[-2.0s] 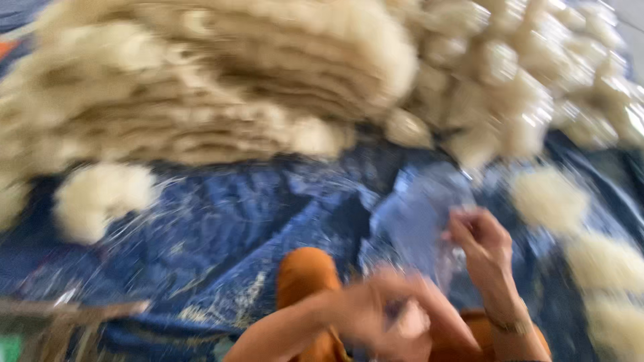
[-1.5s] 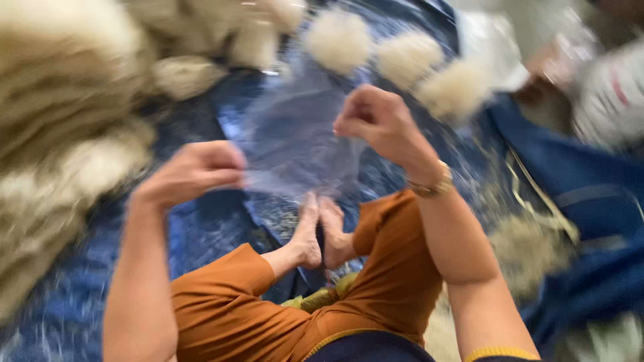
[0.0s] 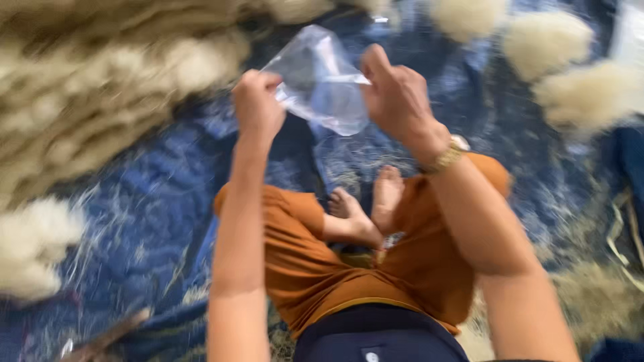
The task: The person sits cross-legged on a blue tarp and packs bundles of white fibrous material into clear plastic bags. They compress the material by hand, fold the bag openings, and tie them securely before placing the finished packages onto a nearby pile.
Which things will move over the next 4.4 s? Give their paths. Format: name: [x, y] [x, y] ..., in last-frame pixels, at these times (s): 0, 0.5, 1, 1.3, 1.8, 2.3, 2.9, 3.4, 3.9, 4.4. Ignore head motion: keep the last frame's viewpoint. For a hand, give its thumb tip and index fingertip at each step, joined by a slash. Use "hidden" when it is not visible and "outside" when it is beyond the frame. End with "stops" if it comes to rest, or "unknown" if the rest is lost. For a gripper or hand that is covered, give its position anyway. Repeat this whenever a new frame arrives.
clear plastic bag: [320, 80] [264, 49] [288, 137] stops
bundle of white dried noodles: [589, 98] [589, 98] [589, 98] [589, 98] [589, 98] [589, 98] [598, 162] [414, 149] [416, 134] [416, 136]
left hand: [271, 98]/[282, 89] [237, 78]/[237, 28] [336, 156]/[342, 131] [514, 117]/[499, 111] outside/[625, 74] [632, 126]/[601, 84] [625, 179]/[587, 136] [434, 154]/[392, 143] [438, 137]/[384, 130] [342, 98]/[362, 95]
right hand: [361, 85]/[367, 77] [331, 78]/[320, 36] [462, 169]/[461, 165] outside/[639, 147] outside/[634, 157] outside/[625, 153] [587, 150]/[561, 138] [440, 125]/[430, 122] [432, 128]/[444, 110] [424, 137]/[421, 126]

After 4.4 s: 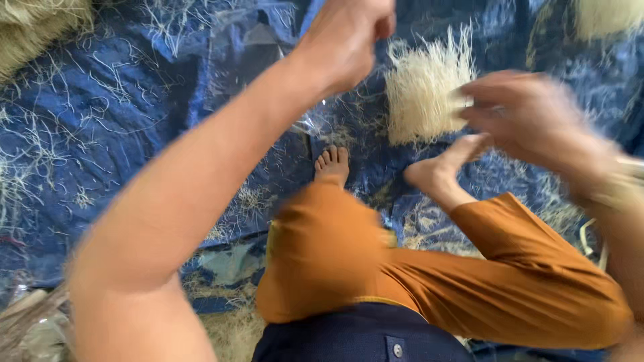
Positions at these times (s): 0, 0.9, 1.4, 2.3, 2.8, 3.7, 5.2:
clear plastic bag: [272, 70] [296, 7] [326, 20] [326, 35] [345, 27] [323, 11] [307, 4]
left hand: [355, 50]/[384, 50] [299, 19]/outside [325, 72]/[331, 48] [321, 83]/[328, 70] [289, 17]/[289, 39] [340, 63]/[336, 51] [304, 46]/[297, 60]

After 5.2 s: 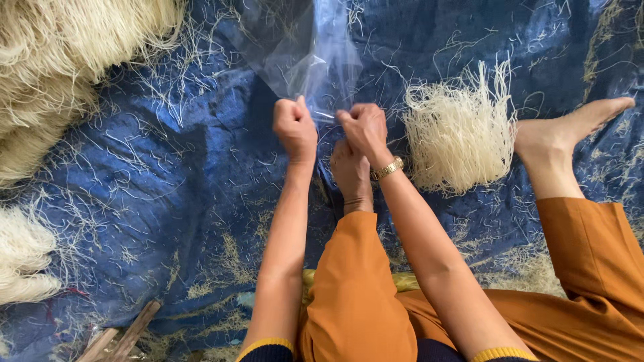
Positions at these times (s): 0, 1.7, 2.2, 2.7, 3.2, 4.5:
clear plastic bag: [302, 55] [307, 69] [307, 69] [307, 69] [315, 66] [298, 72]
bundle of white dried noodles: [459, 134] [426, 142] [373, 147] [367, 151] [375, 154] [372, 150]
left hand: [305, 98]/[298, 118] [442, 175]/[417, 146] [391, 193]/[370, 160] [321, 84]/[338, 81] [342, 130]/[342, 110] [309, 106]/[341, 87]
right hand: [338, 115]/[349, 125] [428, 170]/[443, 107] [370, 172]/[366, 99] [359, 178]/[353, 117] [363, 181]/[356, 122] [364, 179]/[361, 126]

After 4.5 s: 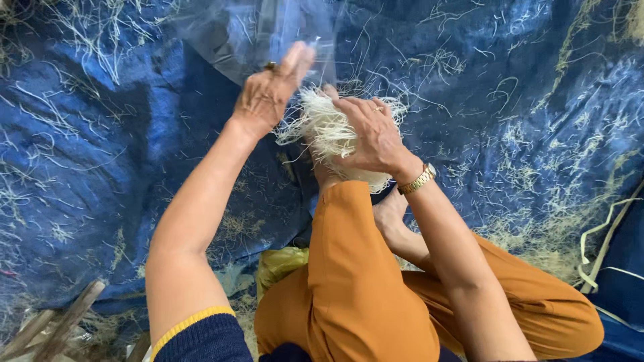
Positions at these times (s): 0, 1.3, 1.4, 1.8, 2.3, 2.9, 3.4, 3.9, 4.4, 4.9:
clear plastic bag: [264, 38] [298, 42] [304, 45] [307, 52] [311, 46] [302, 28] [299, 32] [302, 33] [310, 41] [307, 35]
bundle of white dried noodles: [344, 136] [362, 137] [356, 138] [355, 128] [357, 116] [352, 94] [343, 83] [347, 87] [351, 84] [354, 86]
left hand: [277, 79]/[315, 62] [331, 74]/[328, 67] [344, 97]/[340, 85] [309, 122]/[301, 119] [374, 131]/[335, 108] [366, 106]/[323, 104] [350, 101]/[328, 102] [313, 106]/[318, 112] [325, 118]/[326, 119] [306, 85]/[311, 79]
right hand: [334, 166]/[334, 108] [330, 132]/[325, 76] [328, 121]/[323, 80] [337, 118]/[345, 96] [343, 101]/[344, 88] [348, 45]/[361, 63] [335, 116]/[370, 44] [341, 107]/[376, 41] [340, 97]/[379, 43] [340, 100]/[378, 47]

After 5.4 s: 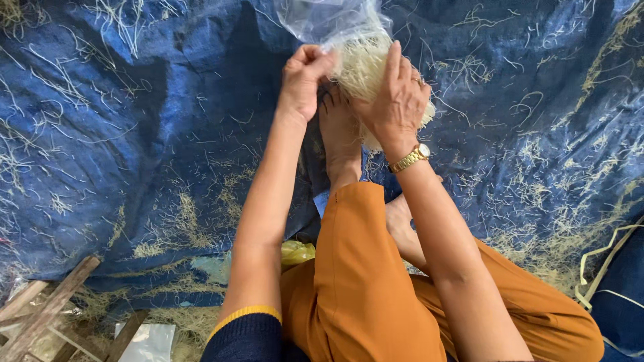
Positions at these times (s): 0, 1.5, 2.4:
clear plastic bag: [332, 22] [328, 43] [329, 50]
bundle of white dried noodles: [377, 82] [371, 73] [365, 78]
left hand: [337, 59]/[322, 63] [366, 100]/[365, 103] [370, 113]/[369, 116]
right hand: [353, 102]/[399, 48] [383, 85]/[385, 79] [364, 116]/[400, 72]

